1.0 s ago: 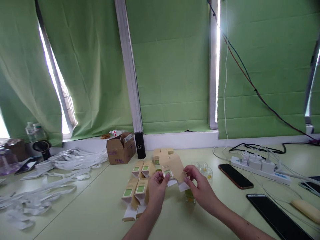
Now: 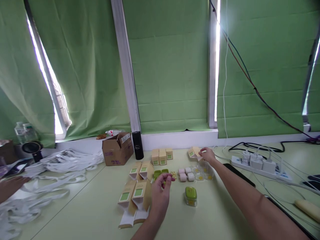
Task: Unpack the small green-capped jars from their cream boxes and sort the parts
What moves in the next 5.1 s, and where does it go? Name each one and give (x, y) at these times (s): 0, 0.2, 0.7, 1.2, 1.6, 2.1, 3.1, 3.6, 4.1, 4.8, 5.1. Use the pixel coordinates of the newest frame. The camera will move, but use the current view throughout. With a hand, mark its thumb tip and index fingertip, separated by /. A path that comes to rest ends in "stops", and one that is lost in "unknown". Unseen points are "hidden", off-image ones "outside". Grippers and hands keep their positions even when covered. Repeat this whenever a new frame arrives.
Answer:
green jar cap: (190, 193) (190, 193) (190, 193) (190, 193) (192, 193) (189, 186) (196, 184) (190, 187) (188, 187) (172, 178) (172, 179)
clear square jar body: (191, 201) (191, 201) (191, 201) (191, 201) (190, 200) (191, 189) (198, 189) (195, 186) (193, 187) (193, 185) (209, 173)
left hand: (172, 175)/(172, 177) (172, 175)/(173, 177) (174, 177)/(174, 178) (176, 183)/(176, 180) (176, 176)/(176, 173) (181, 185)/(181, 176) (183, 181)/(184, 179) (185, 184)/(185, 183) (183, 183)/(182, 189) (170, 172)/(169, 177) (171, 173)/(169, 177)
right hand: (199, 150)/(201, 149) (198, 152)/(200, 151) (203, 148)/(204, 146) (193, 178)/(192, 173) (193, 203)/(188, 184) (191, 186)/(191, 178) (201, 179)/(194, 173) (190, 195)/(192, 175) (188, 195)/(188, 178) (197, 193)/(193, 178) (210, 174)/(207, 164)

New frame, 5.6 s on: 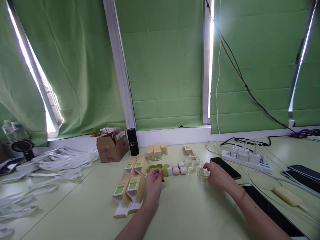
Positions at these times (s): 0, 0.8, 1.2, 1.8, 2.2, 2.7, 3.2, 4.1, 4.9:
green jar cap: (165, 172) (166, 173) (169, 175) (175, 180) (180, 175) (179, 173) (182, 178) stops
white inner pot: (170, 171) (172, 173) (174, 175) (180, 178) (184, 173) (180, 175) (177, 178) (178, 178) (180, 180)
left hand: (164, 168)/(162, 172) (167, 169)/(164, 173) (170, 175)/(167, 176) (176, 177)/(174, 183) (174, 173)/(174, 175) (178, 178)/(178, 170) (179, 181)/(182, 172) (176, 183)/(181, 172) (180, 186)/(183, 173)
right hand: (213, 177)/(204, 170) (212, 175)/(205, 169) (192, 173)/(185, 164) (180, 185)/(177, 174) (185, 178)/(181, 172) (180, 182)/(180, 175) (179, 183)/(178, 173) (181, 179)/(178, 171) (183, 178)/(178, 173)

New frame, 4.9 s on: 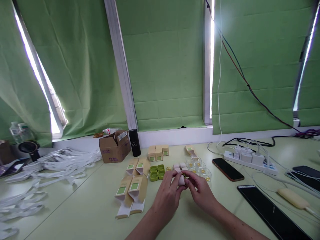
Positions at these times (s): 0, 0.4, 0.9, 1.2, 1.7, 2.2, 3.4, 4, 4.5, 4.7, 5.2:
green jar cap: (185, 179) hidden hidden hidden (184, 179) (183, 178) (177, 195) stops
white inner pot: (182, 181) (182, 181) (182, 181) (179, 179) (180, 179) (179, 177) (168, 168) (181, 179) (190, 169) (188, 172) (187, 176)
left hand: (182, 186)/(185, 174) (181, 185)/(185, 175) (179, 184)/(186, 176) (177, 184)/(182, 173) (177, 184)/(184, 173) (175, 183)/(181, 172) (167, 170)/(164, 164) (183, 183)/(180, 174) (169, 172)/(170, 170) (168, 173)/(169, 171) (168, 174)/(171, 173)
right hand: (184, 179)/(180, 173) (185, 180)/(179, 173) (184, 179)/(177, 174) (183, 179)/(177, 172) (186, 184)/(179, 173) (184, 184)/(178, 172) (188, 205)/(180, 192) (184, 184)/(181, 175) (191, 172)/(189, 165) (190, 174)/(187, 167) (192, 178)/(187, 175)

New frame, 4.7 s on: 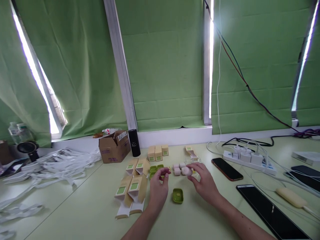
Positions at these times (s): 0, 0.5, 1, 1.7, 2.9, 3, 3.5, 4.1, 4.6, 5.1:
green jar cap: (178, 195) (178, 195) (178, 195) (178, 191) (183, 177) (183, 177) (184, 180) (183, 182) (184, 181) (182, 178)
left hand: (167, 173)/(169, 171) (168, 174)/(171, 173) (168, 174)/(171, 173) (166, 173)/(168, 171) (178, 182)/(180, 175) (179, 182)/(180, 177) (177, 181)/(181, 177) (177, 181)/(180, 184) (180, 183)/(182, 181) (178, 181)/(179, 171)
right hand: (189, 174)/(186, 167) (192, 178)/(186, 175) (194, 180)/(185, 174) (183, 200)/(175, 187) (182, 188)/(180, 172) (181, 185)/(180, 172) (185, 180)/(181, 175) (184, 181)/(178, 178) (185, 180)/(179, 176) (180, 184)/(181, 176)

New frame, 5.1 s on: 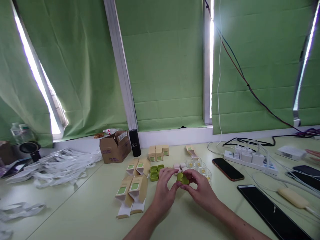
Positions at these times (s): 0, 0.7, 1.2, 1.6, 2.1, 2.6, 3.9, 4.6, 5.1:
green jar cap: (183, 178) (181, 180) (183, 183) (183, 183) (183, 182) (182, 180) (159, 164) (160, 165) (163, 169)
small gold cap ornament: hidden hidden hidden hidden hidden (183, 180) hidden (171, 176) (171, 176)
left hand: (179, 181)/(180, 171) (179, 185)/(180, 173) (180, 189)/(183, 178) (180, 189)/(184, 178) (178, 188)/(182, 176) (176, 186)/(180, 175) (161, 166)/(159, 167) (159, 166)/(159, 171) (165, 172)/(164, 175)
right hand: (181, 184)/(181, 176) (186, 184)/(181, 176) (189, 180)/(182, 184) (190, 179)/(186, 185) (189, 182)/(186, 189) (189, 184)/(185, 189) (174, 175)/(172, 178) (175, 202)/(174, 206) (174, 202)/(173, 206)

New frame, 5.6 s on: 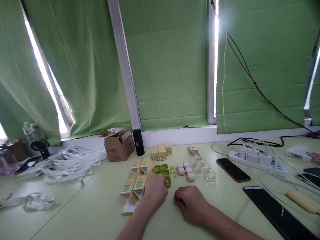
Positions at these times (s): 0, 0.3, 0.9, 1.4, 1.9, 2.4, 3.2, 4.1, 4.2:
closed cream box with green label: (169, 150) (169, 150) (169, 150) (169, 150) (170, 150) (173, 153) (177, 179) (177, 170) (176, 170)
left hand: (163, 188)/(166, 190) (163, 188)/(167, 188) (160, 172)/(164, 170) (166, 152)/(165, 145) (170, 150)/(168, 146) (173, 153)/(172, 148) (175, 169)/(171, 168) (179, 172)/(173, 162) (179, 176)/(172, 164)
right hand: (179, 201)/(178, 204) (179, 201)/(177, 204) (178, 202)/(177, 204) (178, 201)/(179, 205) (175, 208)/(176, 206) (176, 204)/(175, 202) (184, 190)/(178, 168) (188, 176)/(187, 159) (189, 174)/(187, 161)

